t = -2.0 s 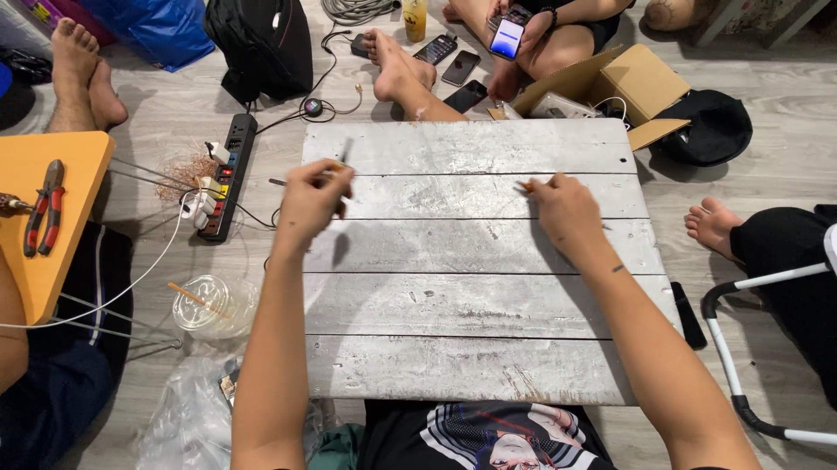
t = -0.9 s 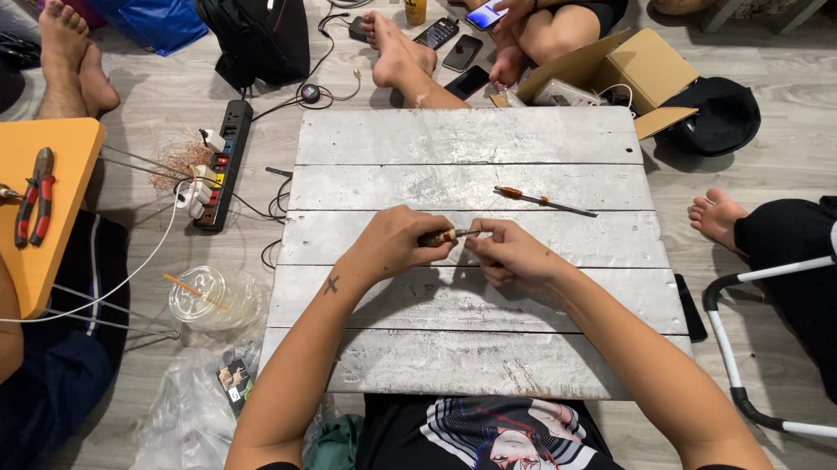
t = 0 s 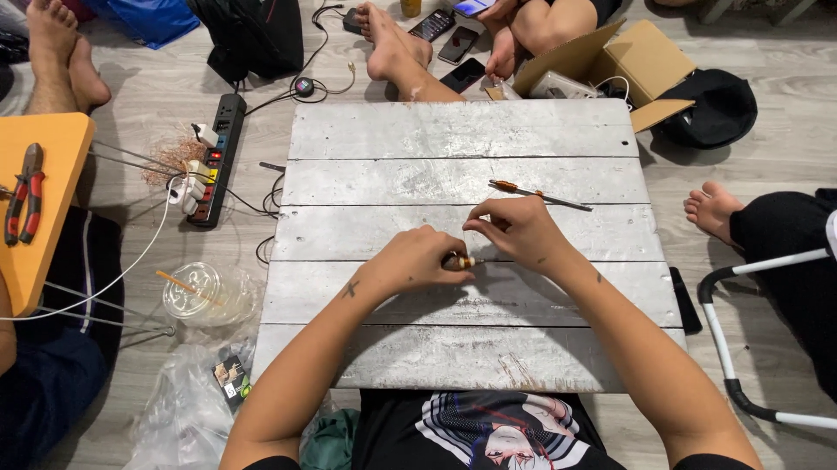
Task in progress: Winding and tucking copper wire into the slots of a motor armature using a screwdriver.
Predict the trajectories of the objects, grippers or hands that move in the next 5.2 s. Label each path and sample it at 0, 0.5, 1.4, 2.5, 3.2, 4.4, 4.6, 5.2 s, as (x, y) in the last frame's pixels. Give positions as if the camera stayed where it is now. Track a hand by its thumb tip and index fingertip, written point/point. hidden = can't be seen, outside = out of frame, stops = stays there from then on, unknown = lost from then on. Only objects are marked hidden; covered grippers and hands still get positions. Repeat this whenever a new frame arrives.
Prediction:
thick motor armature with copper windings: (458, 262) (420, 216) (433, 222) (416, 211) (440, 239) (428, 226) (426, 230) (447, 254)
left hand: (466, 274)/(461, 262) (434, 240)/(426, 218) (445, 245)/(430, 227) (429, 230)/(417, 225) (449, 254)/(432, 254) (435, 249)/(424, 240) (432, 255)/(424, 241) (447, 275)/(435, 263)
right hand: (468, 222)/(470, 221) (457, 245)/(456, 248) (460, 240)/(456, 237) (452, 232)/(450, 231) (453, 241)/(456, 239) (449, 250)/(445, 249) (446, 248)/(445, 248) (455, 236)/(454, 236)

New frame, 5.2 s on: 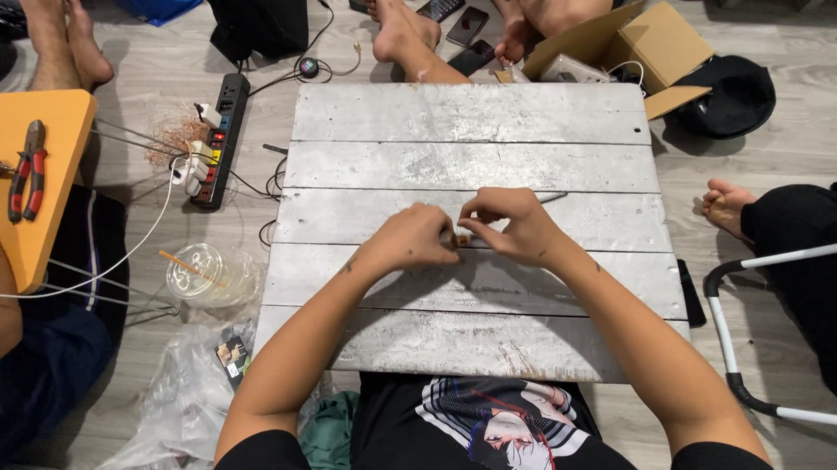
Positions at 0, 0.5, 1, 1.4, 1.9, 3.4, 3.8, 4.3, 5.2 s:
thick motor armature with copper windings: (455, 240) (437, 215) (447, 238) (454, 252) (441, 193) (452, 201) (456, 201) (457, 201) (434, 180)
thin metal rod with copper wire coils: (544, 198) (544, 198) (544, 198) (544, 198) (544, 198) (544, 198) (544, 198) (544, 198) (501, 210)
left hand: (454, 261)/(442, 249) (444, 235)/(434, 226) (450, 269)/(444, 238) (453, 276)/(443, 248) (457, 218)/(436, 202) (464, 213)/(458, 202) (467, 209)/(466, 208) (469, 206)/(461, 207) (448, 189)/(445, 186)
right hand: (463, 221)/(462, 222) (460, 237)/(462, 238) (464, 234)/(459, 231) (465, 223)/(466, 221) (468, 220)/(468, 218) (479, 212)/(477, 212) (472, 210)/(472, 207) (473, 211)/(473, 210) (499, 212)/(495, 196)

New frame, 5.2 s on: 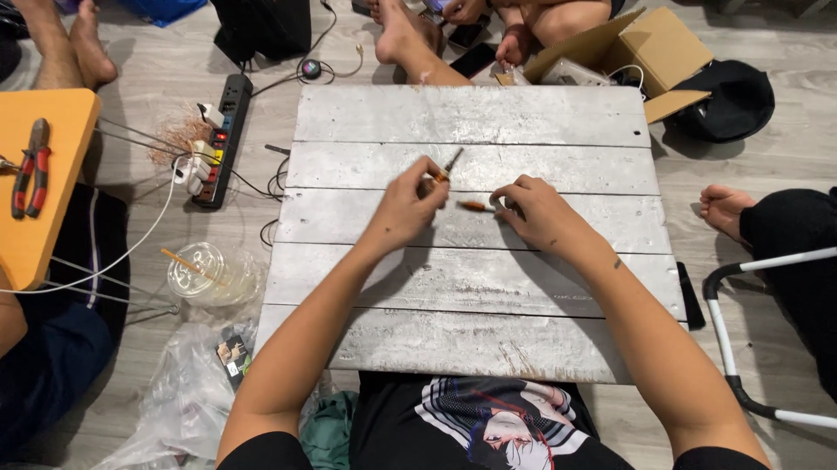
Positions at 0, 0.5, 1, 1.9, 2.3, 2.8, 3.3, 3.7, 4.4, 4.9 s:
thick motor armature with copper windings: (435, 180) (386, 150) (344, 133) (288, 119) (246, 113) (242, 111) (407, 168) (457, 202) (474, 251) (444, 208)
thin metal rod with copper wire coils: (504, 211) (508, 188) (535, 174) (580, 152) (609, 144) (623, 149) (547, 168) (558, 164) stops
left hand: (450, 189)/(446, 186) (397, 155)/(399, 155) (352, 130)/(354, 129) (298, 109)/(294, 111) (252, 104)/(251, 106) (252, 105)/(247, 107) (424, 172)/(420, 166) (474, 207)/(459, 202) (474, 271)/(468, 244) (459, 231)/(441, 218)
right hand: (501, 213)/(497, 197) (503, 194)/(502, 186) (532, 176)/(531, 176) (574, 153)/(573, 151) (606, 146)/(607, 145) (615, 144)/(618, 145) (542, 166)/(533, 160) (478, 220)/(468, 211) (492, 206)/(489, 204) (477, 236)/(473, 234)

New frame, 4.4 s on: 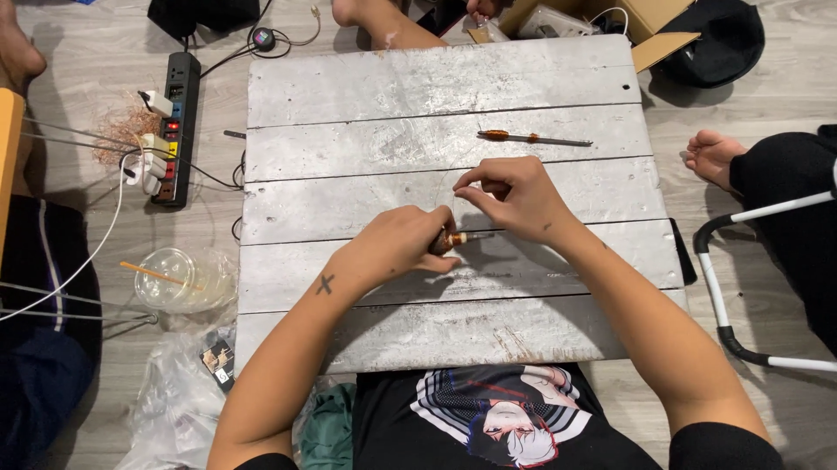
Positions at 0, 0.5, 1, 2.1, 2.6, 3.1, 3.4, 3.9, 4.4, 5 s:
thick motor armature with copper windings: (449, 240) (411, 198) (434, 247) (423, 231) (428, 248) (425, 216) (415, 221) (435, 239) (419, 222) (443, 252)
left hand: (450, 263)/(442, 232) (429, 222)/(409, 208) (438, 266)/(423, 261) (431, 250)/(415, 244) (428, 265)/(420, 260) (429, 235)/(415, 233) (430, 236)/(418, 234) (443, 259)/(429, 256) (436, 235)/(427, 233) (445, 271)/(435, 262)
right hand: (462, 191)/(458, 190) (449, 227)/(444, 225) (440, 198)/(442, 194) (435, 220)/(434, 222) (443, 225)/(442, 223) (439, 238)/(438, 235) (450, 222)/(442, 215) stops

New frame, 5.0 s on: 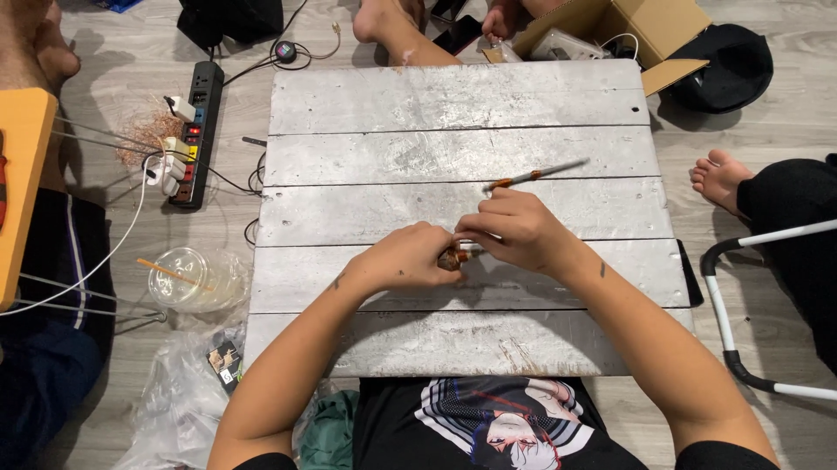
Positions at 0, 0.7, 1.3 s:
thick motor armature with copper windings: (454, 257) (445, 233) (447, 228)
left hand: (456, 276)/(446, 267) (458, 249)/(447, 211) (458, 249)/(442, 210)
right hand: (458, 226)/(454, 225) (469, 226)/(474, 220) (459, 239)/(459, 238)

